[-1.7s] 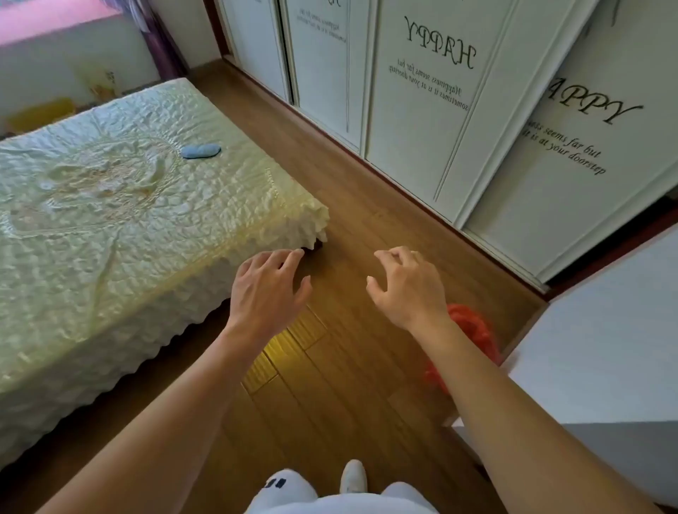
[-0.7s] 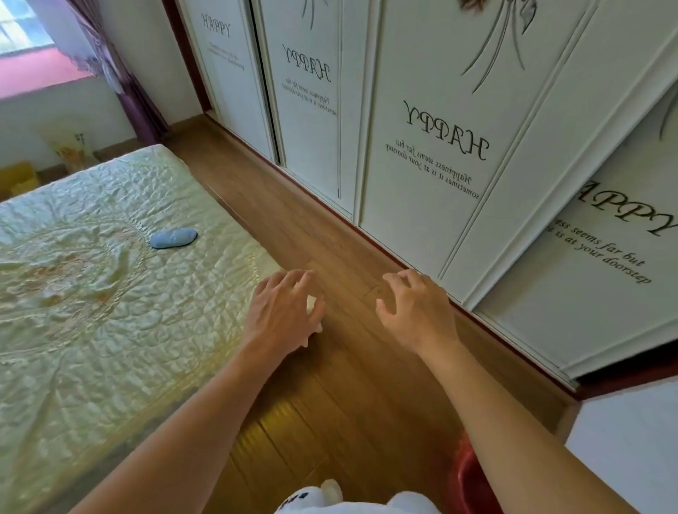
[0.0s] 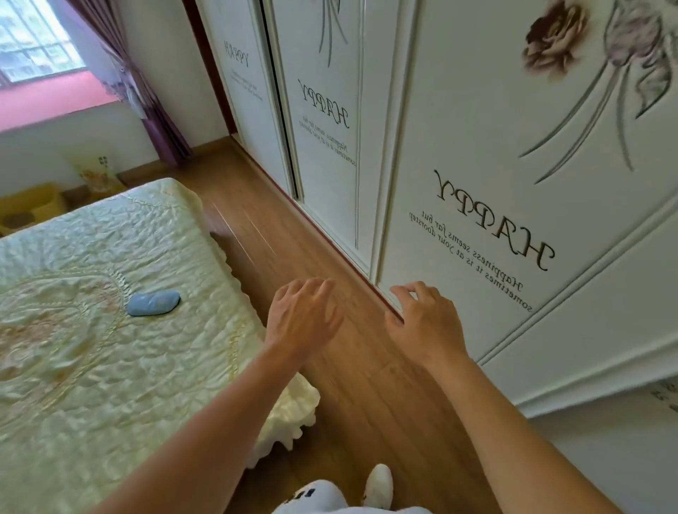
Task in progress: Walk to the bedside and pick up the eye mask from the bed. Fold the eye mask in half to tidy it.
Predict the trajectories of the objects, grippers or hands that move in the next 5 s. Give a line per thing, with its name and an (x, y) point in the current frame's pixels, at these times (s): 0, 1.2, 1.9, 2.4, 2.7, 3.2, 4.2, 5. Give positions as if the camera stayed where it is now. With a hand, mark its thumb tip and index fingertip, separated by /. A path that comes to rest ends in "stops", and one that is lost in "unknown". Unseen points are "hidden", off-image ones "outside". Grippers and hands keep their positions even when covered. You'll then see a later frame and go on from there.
light blue eye mask with black lining: (154, 303) (154, 303) (154, 303) (154, 303) (154, 303) (154, 303) (140, 296) (52, 219)
left hand: (345, 311)/(333, 283) (222, 136)/(213, 137) (155, 120)/(143, 128) (112, 167)/(100, 182) (87, 206)/(74, 222) (163, 286)/(149, 296) (170, 299)/(147, 297) (62, 207)/(54, 216)
right hand: (389, 315)/(395, 293) (250, 136)/(249, 129) (166, 114)/(157, 113) (114, 158)/(97, 161) (100, 190)/(80, 193) (154, 259)/(140, 266) (146, 286)/(147, 292) (7, 210)/(10, 220)

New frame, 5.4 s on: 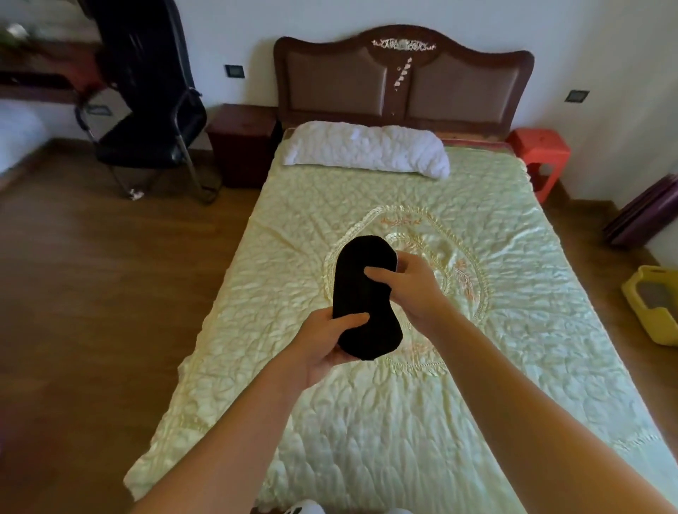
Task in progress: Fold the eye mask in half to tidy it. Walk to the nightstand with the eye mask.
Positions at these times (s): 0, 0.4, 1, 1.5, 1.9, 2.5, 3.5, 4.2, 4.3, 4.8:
light blue eye mask with black lining: (366, 297) (364, 293) (367, 295) (341, 322) (294, 344) outside outside outside outside outside
left hand: (369, 319)/(369, 313) (361, 291)/(370, 287) (371, 294)/(370, 288) (342, 320)/(342, 316) (292, 343)/(292, 336) outside outside outside outside outside
right hand: (368, 274)/(366, 266) (399, 300)/(367, 287) (411, 286)/(394, 268) (371, 323)/(363, 326) (324, 346)/(314, 353) (214, 513)/outside outside outside outside outside

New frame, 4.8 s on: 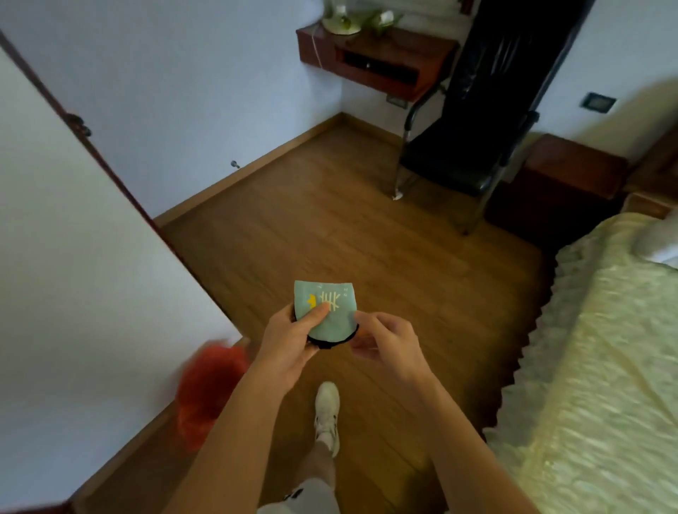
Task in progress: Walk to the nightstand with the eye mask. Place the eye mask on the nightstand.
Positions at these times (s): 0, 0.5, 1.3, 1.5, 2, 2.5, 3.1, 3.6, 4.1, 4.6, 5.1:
light blue eye mask with black lining: (326, 313) (399, 188) (527, 122) (548, 112) (583, 89) (616, 67) (649, 70) (632, 94) (589, 139) (570, 160) (575, 153)
left hand: (329, 309)/(326, 301) (402, 177)/(401, 179) (535, 110)/(531, 114) (557, 98)/(551, 104) (592, 78)/(589, 80) (624, 55)/(621, 60) (657, 61)/(651, 65) (639, 88)/(632, 92) (595, 133)/(590, 136) (573, 155)/(567, 157) (576, 153)/(574, 148)
right hand: (355, 316)/(347, 327) (420, 189)/(412, 197) (553, 113)/(543, 121) (572, 103)/(562, 113) (606, 81)/(596, 90) (639, 57)/(627, 67) (673, 61)/(665, 67) (651, 89)/(647, 94) (610, 135)/(609, 136) (589, 172)/(588, 171) (585, 172)/(587, 173)

